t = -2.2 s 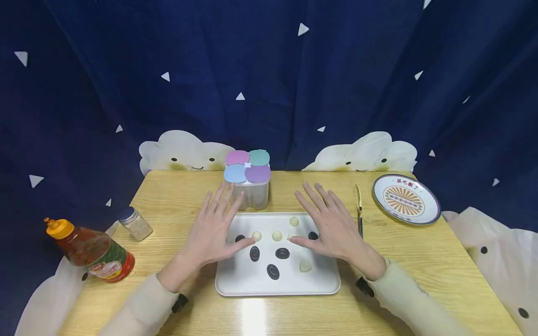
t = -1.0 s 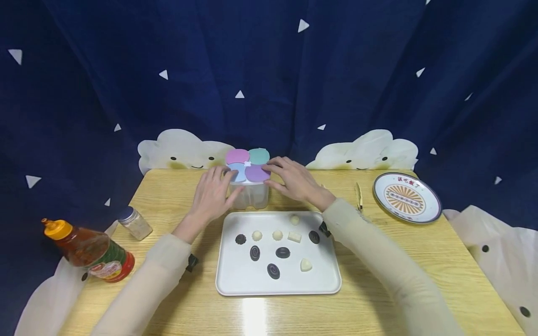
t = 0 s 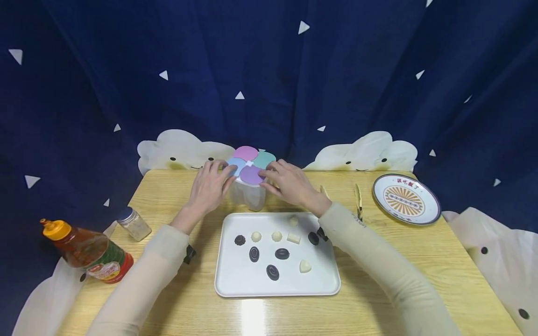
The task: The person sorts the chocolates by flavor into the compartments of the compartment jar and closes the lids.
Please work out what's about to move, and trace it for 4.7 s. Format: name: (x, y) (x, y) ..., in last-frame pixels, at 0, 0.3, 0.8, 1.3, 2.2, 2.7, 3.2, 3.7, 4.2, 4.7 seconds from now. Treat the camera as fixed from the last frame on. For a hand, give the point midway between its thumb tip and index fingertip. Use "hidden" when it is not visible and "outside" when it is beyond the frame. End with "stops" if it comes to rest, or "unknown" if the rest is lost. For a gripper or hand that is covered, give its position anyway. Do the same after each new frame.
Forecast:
yellow-tipped metal tongs: (359, 215) (359, 215) (359, 215) (359, 215) (359, 215) (359, 215) (359, 215) (359, 215) (359, 215) (345, 219)
left hand: (239, 172) (238, 172) (246, 179) (249, 179) (243, 172) (243, 162) stops
right hand: (263, 179) (262, 180) (259, 179) (259, 178) (261, 171) (263, 161) (264, 156) (281, 162) (322, 196) (354, 216)

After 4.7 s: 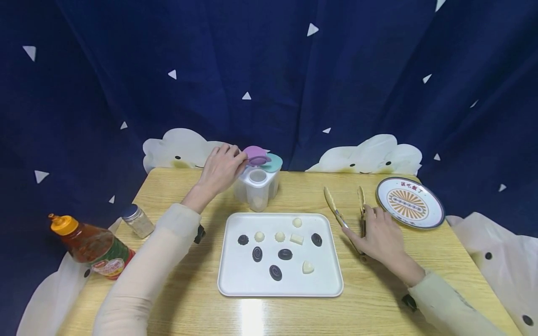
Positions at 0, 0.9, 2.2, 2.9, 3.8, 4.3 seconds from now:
yellow-tipped metal tongs: (352, 221) (352, 221) (356, 208) (364, 208) (348, 224) (338, 228)
right hand: (358, 218) (356, 226) (364, 214) (373, 214) (357, 226) (345, 228)

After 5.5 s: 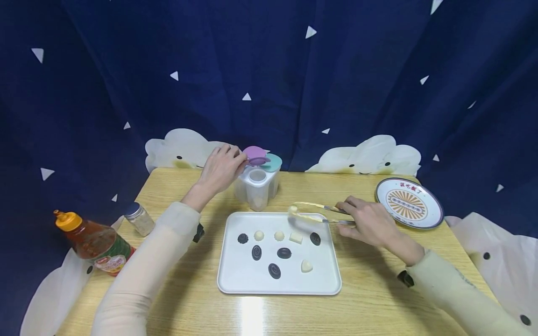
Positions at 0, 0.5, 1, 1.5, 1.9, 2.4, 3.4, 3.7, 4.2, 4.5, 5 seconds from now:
yellow-tipped metal tongs: (330, 214) (315, 191) (298, 177) (294, 176) (305, 181) (330, 204) (331, 240) (329, 240) (329, 239) (329, 228) (320, 193)
round white chocolate: (293, 209) (278, 184) (260, 172) (258, 174) (257, 201) stops
rectangular white chocolate: (296, 237) (296, 237) (296, 237) (296, 237) (296, 237) (296, 237) (296, 237) (296, 237) (294, 238) (294, 225) (282, 190)
right hand: (340, 216) (328, 193) (307, 178) (303, 177) (318, 184) (341, 206) (342, 241) (341, 241) (341, 242) (342, 229) (335, 195)

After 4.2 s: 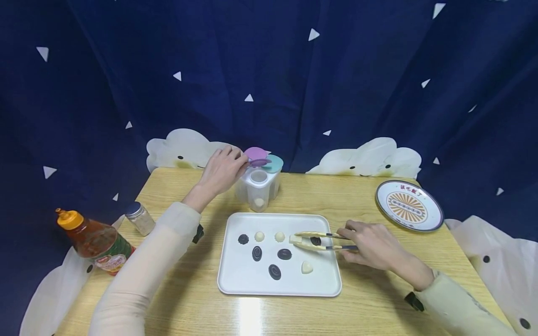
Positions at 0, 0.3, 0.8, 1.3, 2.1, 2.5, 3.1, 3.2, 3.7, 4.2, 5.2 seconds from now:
yellow-tipped metal tongs: (330, 241) (330, 229) (322, 195) (303, 178) (296, 175) (304, 180) (317, 209) (317, 214) (315, 233) (312, 237) (311, 228)
rectangular white chocolate: (295, 239) (295, 226) (284, 191) (267, 175) hidden hidden hidden hidden hidden hidden hidden
right hand: (342, 243) (343, 231) (336, 196) (316, 180) (308, 177) (317, 183) (330, 211) (331, 216) (327, 235) (324, 239) (325, 229)

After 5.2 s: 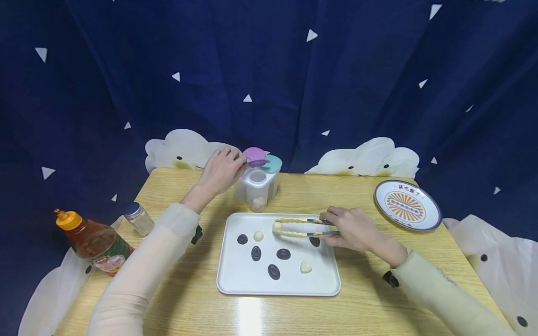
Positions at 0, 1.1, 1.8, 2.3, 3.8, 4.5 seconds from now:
yellow-tipped metal tongs: (310, 228) (297, 177) (295, 176) (313, 185) (345, 272) (344, 274)
round white chocolate: (277, 227) (261, 172) hidden hidden hidden hidden
right hand: (323, 229) (310, 179) (307, 178) (327, 189) (360, 275) (358, 278)

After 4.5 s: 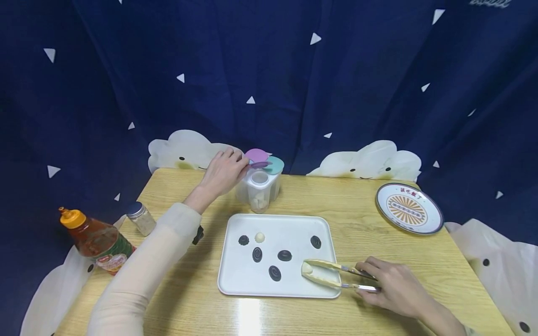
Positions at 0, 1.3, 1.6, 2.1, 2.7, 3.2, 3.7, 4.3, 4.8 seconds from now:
yellow-tipped metal tongs: (346, 276) (327, 208) (315, 192) (298, 180) (298, 180) (306, 202) (298, 225) (291, 234) (290, 236)
heart-shaped white chocolate: (307, 269) (282, 199) (273, 185) (262, 175) hidden hidden hidden hidden hidden
right hand: (359, 280) (335, 210) (322, 194) (308, 183) (310, 183) (318, 205) (311, 226) (303, 235) (301, 237)

